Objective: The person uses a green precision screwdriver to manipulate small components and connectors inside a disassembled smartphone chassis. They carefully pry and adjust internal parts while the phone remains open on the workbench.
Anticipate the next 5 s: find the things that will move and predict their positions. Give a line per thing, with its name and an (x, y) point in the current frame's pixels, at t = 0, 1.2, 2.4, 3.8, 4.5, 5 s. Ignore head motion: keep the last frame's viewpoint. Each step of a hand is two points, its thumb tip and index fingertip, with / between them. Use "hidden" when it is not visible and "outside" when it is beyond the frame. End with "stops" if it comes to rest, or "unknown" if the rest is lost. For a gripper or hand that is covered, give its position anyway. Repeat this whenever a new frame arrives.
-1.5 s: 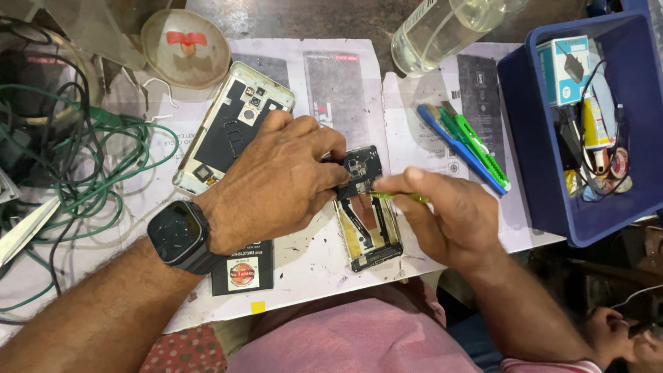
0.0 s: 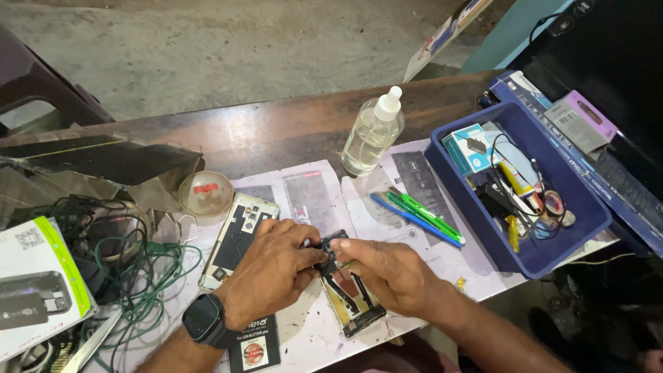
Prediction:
left hand: (315, 275)/(324, 262) (311, 273)/(323, 256) (307, 265)/(316, 247) (304, 269)/(317, 255) stops
right hand: (354, 271)/(348, 245) (350, 273)/(340, 249) (343, 264)/(338, 240) (338, 267)/(335, 246) (337, 266)/(335, 243) (337, 264)/(335, 239)

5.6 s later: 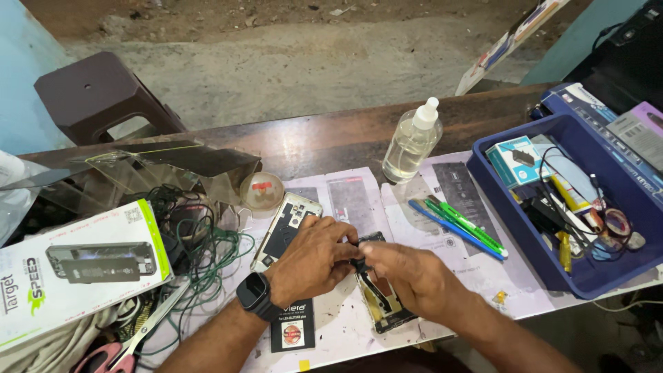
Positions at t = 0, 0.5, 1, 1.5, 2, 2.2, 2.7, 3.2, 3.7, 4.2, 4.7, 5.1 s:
green precision screwdriver: hidden (392, 254) (389, 259) (382, 253) (399, 245) (433, 229) (420, 224) (417, 228) (417, 228) (417, 228) hidden hidden
left hand: (348, 270)/(361, 257) (348, 268)/(359, 257) (347, 270)/(357, 259) (347, 268)/(358, 255) (351, 265)/(361, 254) (349, 262)/(359, 250) (336, 218)/(335, 216) (330, 213)/(327, 210) (318, 201)/(313, 199) (297, 193)/(292, 192) (355, 283)/(346, 251) (359, 289)/(344, 261)
right hand: (379, 267)/(370, 248) (380, 259)/(376, 236) (384, 265)/(382, 240) (378, 258)/(376, 230) (394, 252)/(399, 236) (438, 236)/(447, 230) (433, 239)/(437, 237) (402, 249)/(406, 240) (372, 208)/(373, 204) (396, 204)/(386, 198) (393, 234)/(383, 219) (389, 234)/(380, 219)

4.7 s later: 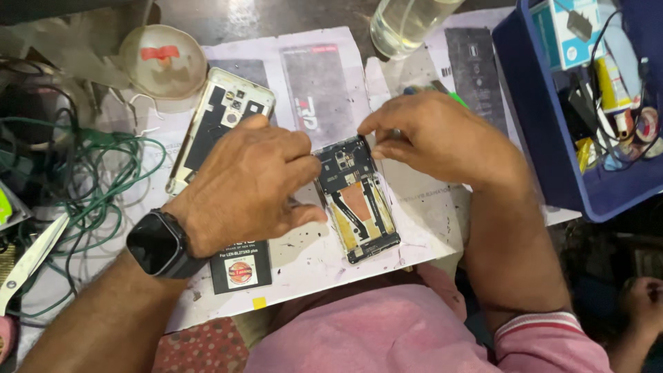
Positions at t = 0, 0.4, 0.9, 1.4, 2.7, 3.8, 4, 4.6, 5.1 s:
left hand: (320, 221)/(308, 179) (324, 226)/(305, 189) (311, 198)/(279, 177) (310, 190)/(285, 171) (111, 53)/(101, 105) (134, 64)/(115, 107) (132, 60)/(112, 107) (157, 54)/(139, 92) (159, 69)/(151, 101)
right hand: (377, 153)/(366, 131) (371, 152)/(361, 128) (375, 160)/(357, 136) (371, 154)/(359, 132) (357, 154)/(353, 131) (279, 101)/(287, 98) (276, 102)/(284, 96) (316, 131)/(309, 115) (435, 169)/(434, 139)

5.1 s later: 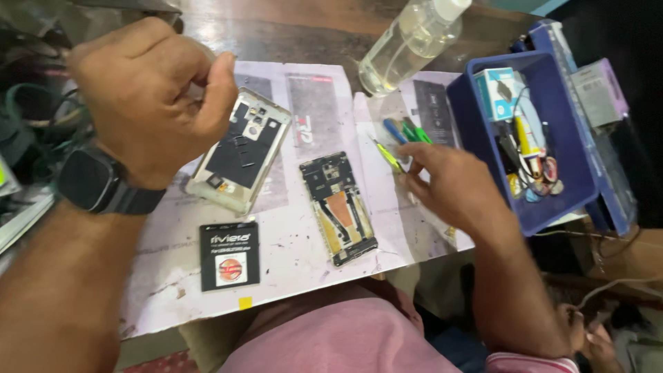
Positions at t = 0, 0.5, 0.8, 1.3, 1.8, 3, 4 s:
green precision screwdriver: (392, 159) (399, 167) (436, 155) (327, 110) (239, 130) (369, 114) (380, 125)
left hand: (217, 58)/(202, 83) (211, 73)/(199, 95) (212, 68)/(200, 90) (212, 59)/(187, 88) (197, 52)/(173, 83) (292, 165)/(295, 140) (306, 150)/(297, 148)
right hand: (406, 177)/(405, 153) (406, 179)/(388, 168) (425, 171)/(420, 143) (317, 126)/(339, 69) (243, 133)/(238, 94) (369, 119)/(394, 86) (375, 130)/(413, 96)

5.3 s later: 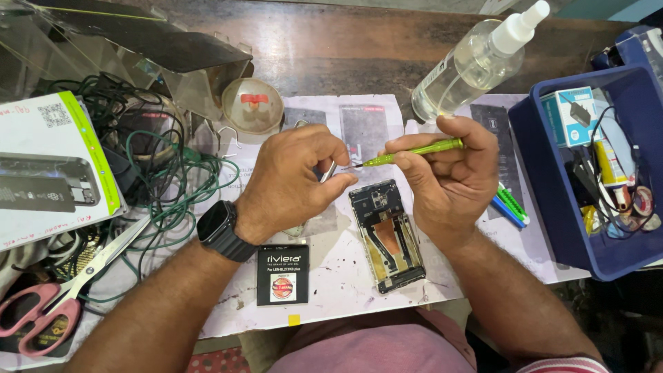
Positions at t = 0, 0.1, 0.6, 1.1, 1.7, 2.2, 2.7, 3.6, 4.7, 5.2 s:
green precision screwdriver: (411, 152) (412, 154) (478, 236) (475, 262) (484, 251) (411, 151) (400, 155) (391, 159) (443, 136) (452, 137)
left hand: (352, 180)/(338, 169) (349, 185)/(341, 162) (350, 254)/(366, 212) (361, 239)/(366, 217) (345, 166)/(345, 152) (337, 239)/(368, 197) (329, 228)/(365, 203) (333, 228)/(371, 200) (325, 233)/(361, 213) (328, 233)/(360, 217)
right hand: (406, 158)/(443, 131) (407, 155)/(444, 129) (472, 232)/(517, 212) (468, 262)/(509, 241) (475, 249)/(524, 229) (408, 153)/(434, 120) (394, 163)/(417, 127) (385, 167)/(406, 133) (435, 140)/(474, 104) (446, 141)/(489, 104)

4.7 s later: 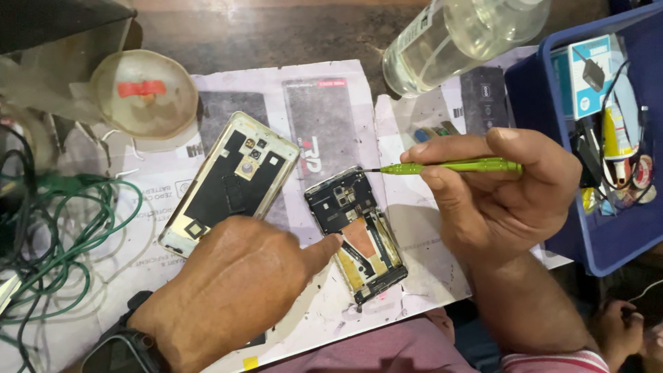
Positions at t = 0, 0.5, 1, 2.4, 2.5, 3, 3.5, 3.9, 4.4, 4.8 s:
green precision screwdriver: (448, 167) (461, 172) (458, 172) (454, 315) (455, 316) (446, 314) (447, 312) (445, 310) stops
left hand: (285, 273)/(331, 236) (289, 270)/(330, 238) (288, 270)/(336, 227) (336, 286)/(326, 191) (334, 285)/(323, 191) stops
right hand: (434, 166)/(503, 127) (450, 171)/(527, 131) (447, 174)/(524, 139) (444, 306)/(504, 308) (442, 309)/(496, 309) (432, 306)/(475, 305) (435, 305)/(482, 307) (433, 303)/(480, 302) (430, 303)/(471, 300) (426, 300)/(469, 297)

